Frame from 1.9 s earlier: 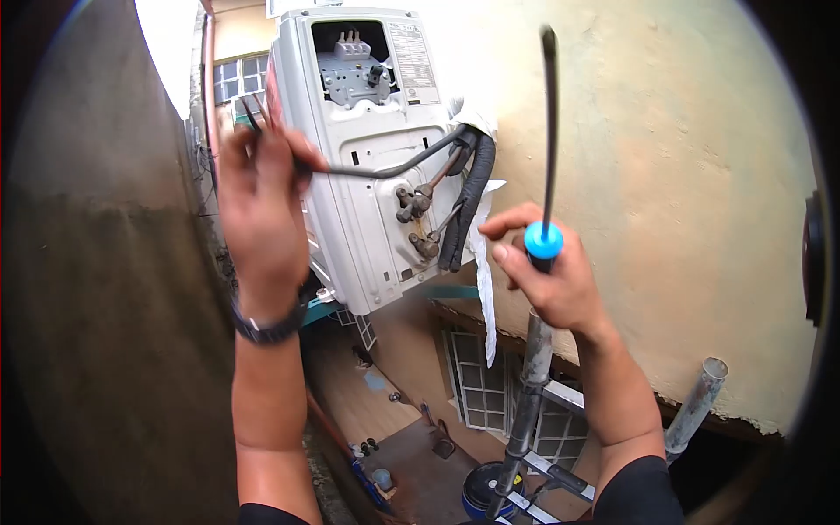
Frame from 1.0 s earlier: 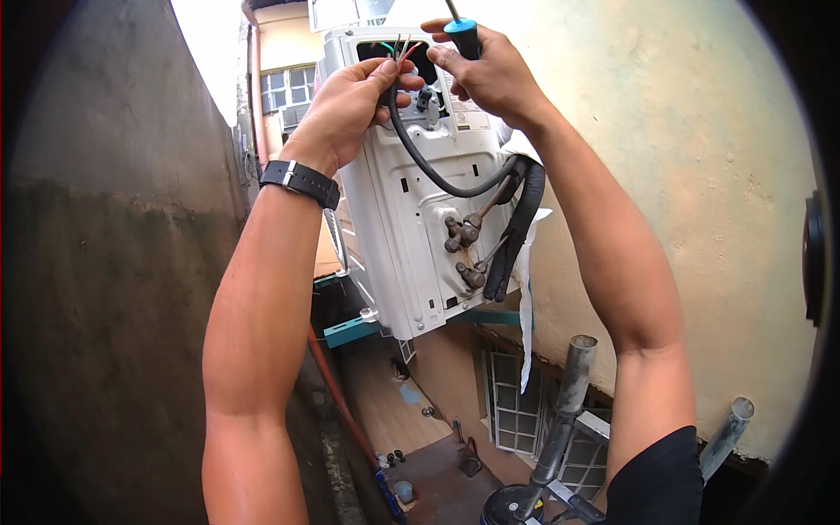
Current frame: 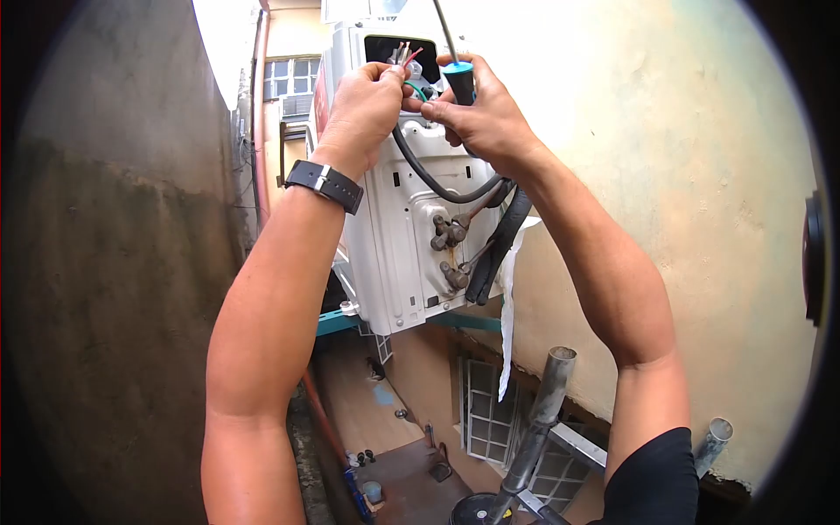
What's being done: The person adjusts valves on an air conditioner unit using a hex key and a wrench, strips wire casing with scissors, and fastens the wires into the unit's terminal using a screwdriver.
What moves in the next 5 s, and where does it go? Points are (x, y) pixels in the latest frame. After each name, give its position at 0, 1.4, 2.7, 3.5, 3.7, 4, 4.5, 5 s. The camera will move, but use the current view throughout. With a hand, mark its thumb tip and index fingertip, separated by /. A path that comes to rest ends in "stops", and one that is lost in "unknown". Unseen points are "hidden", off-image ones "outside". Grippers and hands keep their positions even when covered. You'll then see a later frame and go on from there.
blue and black screwdriver: (458, 70) (534, 94) (499, 127) (527, 81) (519, 83) (537, 87) (538, 123) (548, 103)
black cable with colored wire ends: (425, 177) (436, 205) (429, 203) (432, 208) (432, 207) (439, 210) (436, 209) (443, 211)
left hand: (403, 65)/(409, 76) (447, 100)/(452, 95) (454, 100)/(454, 103) (457, 100)/(451, 92) (461, 102)/(454, 96) (469, 115)/(466, 111) (476, 111)/(471, 104) (480, 120)/(478, 113)
right hand: (422, 109)/(436, 73) (483, 123)/(494, 101) (479, 117)/(479, 100) (495, 90)/(488, 72) (486, 101)/(482, 84) (494, 106)/(489, 118) (511, 117)/(508, 93) (506, 117)/(501, 126)

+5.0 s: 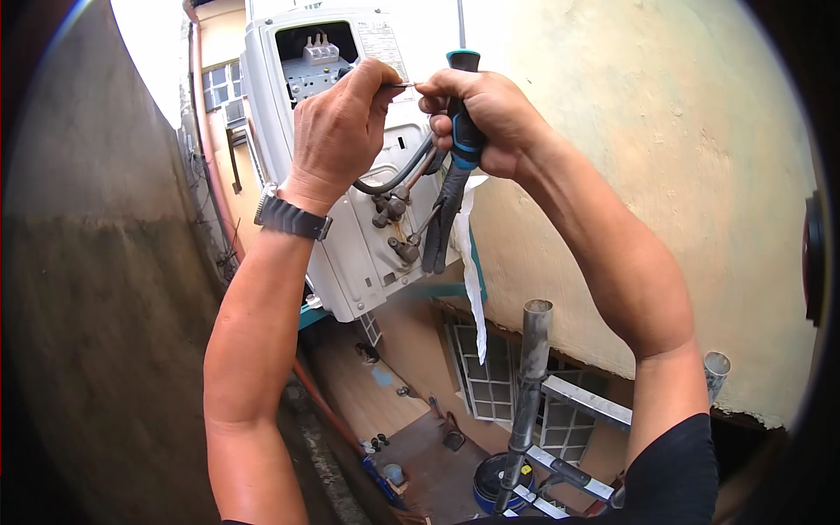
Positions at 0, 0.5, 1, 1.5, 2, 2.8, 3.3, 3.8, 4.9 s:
blue and black screwdriver: (463, 58) (451, 106) (467, 53) (439, 99) (439, 53) (435, 50) (405, 96) (433, 64) (428, 26)
black cable with colored wire ends: (371, 189) (367, 188) (370, 188) (359, 186) (363, 188) (359, 186) (356, 183) (358, 182) (348, 176)
left hand: (393, 89)/(389, 82) (393, 80)/(391, 82) (390, 77)/(387, 71) (372, 66)/(376, 84) (378, 71)/(369, 69) (369, 72)/(362, 75) (372, 68)/(371, 79) (359, 62)/(367, 76) (326, 58)/(329, 62)
right hand: (421, 80)/(418, 91) (425, 81)/(415, 67) (421, 68)/(420, 79) (411, 83)/(404, 60) (390, 66)/(383, 78) (382, 74)/(383, 80) (387, 79)/(383, 65) (389, 85)/(389, 60) (387, 40)/(382, 34)

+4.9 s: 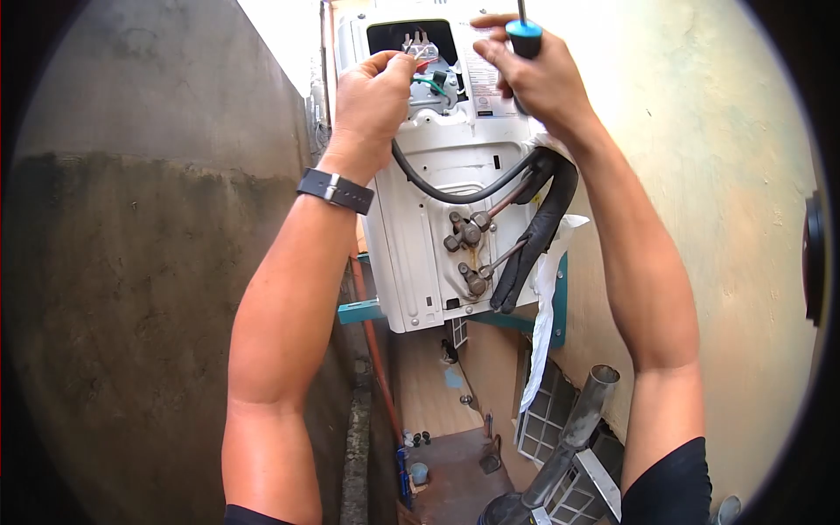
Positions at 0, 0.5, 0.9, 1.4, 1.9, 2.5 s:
blue and black screwdriver: (524, 30) (456, 61) (475, 29) (460, 41) (504, 16) (545, 17)
black cable with colored wire ends: (427, 189) (420, 186) (431, 195) (426, 191) (444, 196) (435, 194)
left hand: (410, 60)/(416, 64) (409, 63)/(415, 72) (429, 69)/(424, 73) (419, 70)/(424, 73) (414, 53)/(396, 53) (410, 80)/(406, 62)
right hand: (476, 44)/(473, 37) (433, 56)/(424, 43) (447, 54)/(450, 62) (433, 60)/(430, 48) (487, 30)/(494, 23) outside

